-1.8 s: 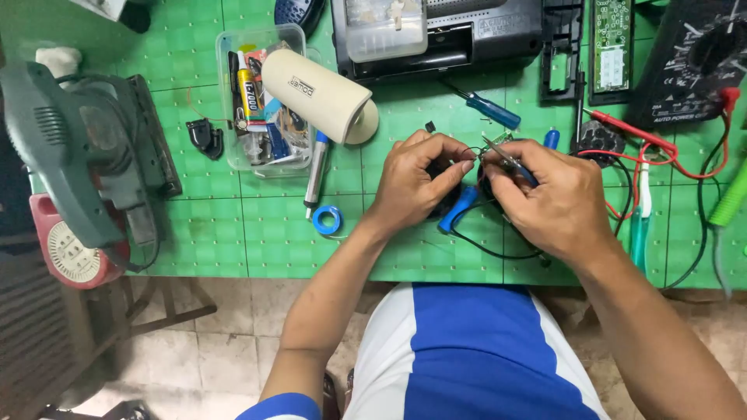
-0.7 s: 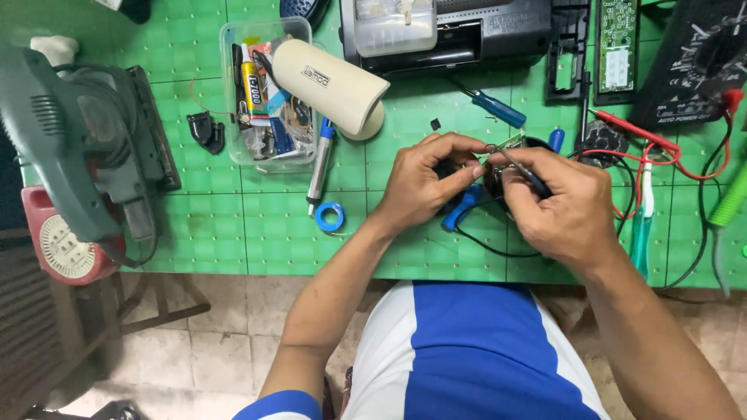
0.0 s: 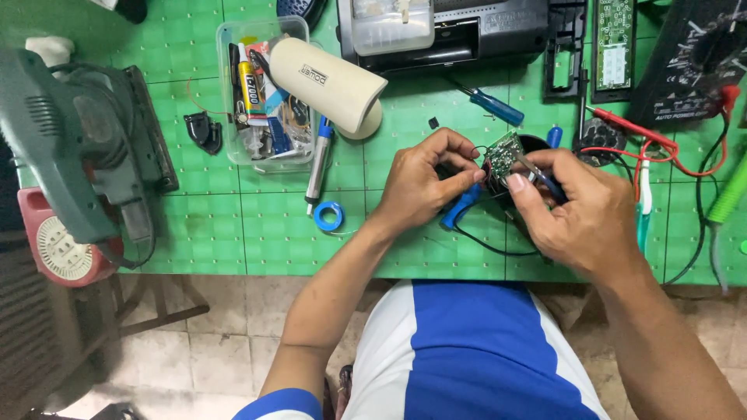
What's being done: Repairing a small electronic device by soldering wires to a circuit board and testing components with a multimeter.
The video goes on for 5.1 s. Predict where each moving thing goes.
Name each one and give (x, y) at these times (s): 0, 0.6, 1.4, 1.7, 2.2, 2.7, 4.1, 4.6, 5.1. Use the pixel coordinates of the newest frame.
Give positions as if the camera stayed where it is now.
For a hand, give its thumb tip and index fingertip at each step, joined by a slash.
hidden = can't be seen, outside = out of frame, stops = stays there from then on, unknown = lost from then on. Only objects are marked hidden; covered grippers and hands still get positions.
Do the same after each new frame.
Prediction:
blue-handled utility knife: (543, 181) (526, 185) (509, 178) (503, 174) (502, 171) (501, 171) (592, 170) (600, 164) (599, 163)
left hand: (482, 174)/(473, 158) (485, 175)/(482, 166) (475, 170)/(467, 170) (475, 174)/(470, 172) (478, 176)/(473, 171) (479, 176)/(473, 171) (465, 167)/(457, 147) (453, 184)/(473, 130) (459, 173)/(474, 137)
right hand: (518, 178)/(525, 166) (523, 187)/(531, 163) (510, 178)/(528, 167) (506, 174)/(523, 169) (509, 172)/(518, 162) (505, 170)/(513, 161) (577, 167)/(585, 150) (590, 164)/(593, 144) (588, 166)/(596, 146)

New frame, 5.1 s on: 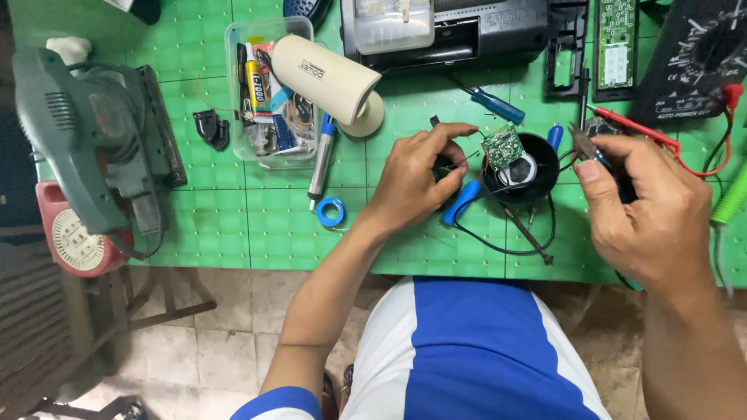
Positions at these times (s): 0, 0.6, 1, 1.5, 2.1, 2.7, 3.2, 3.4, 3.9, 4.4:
blue-handled utility knife: (600, 160) (556, 182) (562, 181) (547, 177) (503, 173) (499, 172) (496, 171) (495, 171) (499, 173) (503, 173)
tiny round green board with wires: hidden hidden hidden (445, 138) (454, 144) (459, 149) stops
left hand: (460, 169)/(474, 133) (464, 153)/(457, 127) (451, 154)/(463, 128) (462, 146)/(453, 125) (470, 149)/(437, 105) (472, 154)/(437, 104) (470, 156)/(428, 99) (471, 158)/(427, 99) (471, 157)/(426, 93) (472, 154)/(427, 92)
right hand: (588, 163)/(597, 143) (545, 181)/(552, 165) (551, 180)/(559, 165) (539, 178)/(545, 160) (492, 175)/(500, 165) (488, 175)/(494, 163) (485, 174)/(495, 159) (486, 175)/(495, 159) (495, 175)/(498, 157) (500, 174)/(500, 155)

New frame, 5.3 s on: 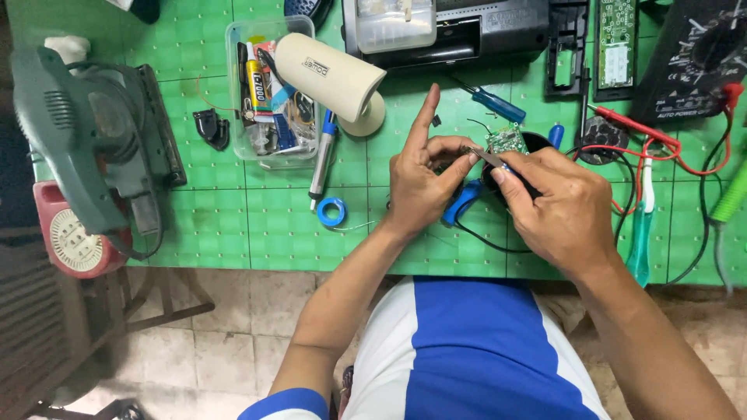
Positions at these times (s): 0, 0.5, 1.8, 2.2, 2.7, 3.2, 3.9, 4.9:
blue-handled utility knife: (505, 170) (601, 196) hidden (579, 239) stops
tiny round green board with wires: (465, 149) (447, 141) (455, 122) (451, 117) (471, 112) (489, 103) (484, 103) (493, 108)
left hand: (475, 153)/(432, 89) (465, 150)/(446, 101) (456, 129)/(451, 121) (453, 124)/(450, 112) (466, 117)/(469, 107) (483, 106)/(486, 96) (479, 104)/(471, 94) (489, 112)/(484, 106)
right hand: (502, 168)/(498, 157) (592, 191)/(601, 168) (565, 159)/(565, 149) (535, 133)/(521, 104) (522, 132)/(514, 118) (503, 121)/(507, 106) (501, 106)/(499, 101) (503, 127)/(511, 122)

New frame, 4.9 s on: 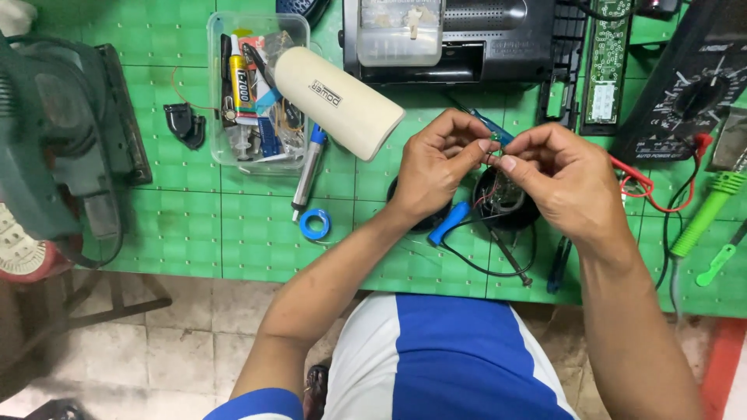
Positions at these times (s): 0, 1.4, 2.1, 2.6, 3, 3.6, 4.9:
tiny round green board with wires: (494, 139) (495, 139) (510, 155) (507, 142) (498, 145) (501, 148) (515, 153)
left hand: (490, 143)/(486, 136) (488, 140)/(487, 129) (507, 152)/(498, 149) (500, 148)/(495, 137) (501, 158)/(486, 140) (507, 159)/(486, 136) (513, 162)/(498, 140)
right hand: (502, 158)/(509, 153) (510, 163)/(508, 149) (523, 169)/(533, 161) (512, 164)/(521, 144) (509, 171)/(521, 122) (527, 159)/(534, 128) (519, 139)/(517, 150)

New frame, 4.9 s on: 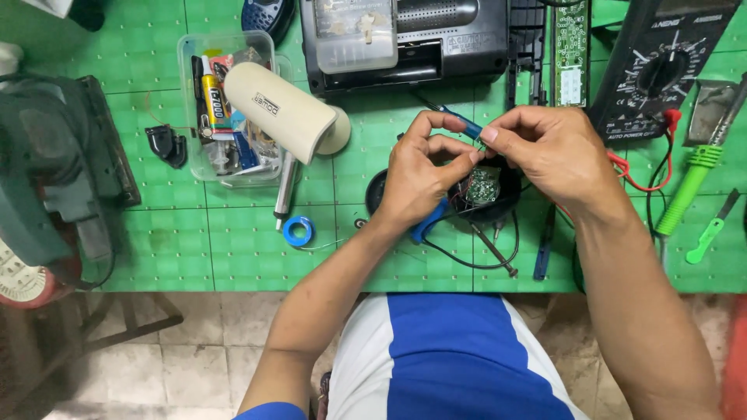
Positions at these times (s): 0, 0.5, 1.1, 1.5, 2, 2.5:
tiny round green board with wires: (480, 145) (477, 145) (475, 142) (467, 132) stops
left hand: (478, 154)/(462, 133) (476, 155)/(472, 128) (471, 155)/(470, 135) (469, 143)/(462, 131) (466, 144)/(461, 133) (469, 149)/(463, 137)
right hand: (483, 130)/(483, 142) (492, 124)/(479, 138) (489, 126)/(484, 156) (500, 123)/(483, 139) (508, 159)/(500, 154) (509, 162)/(504, 160)

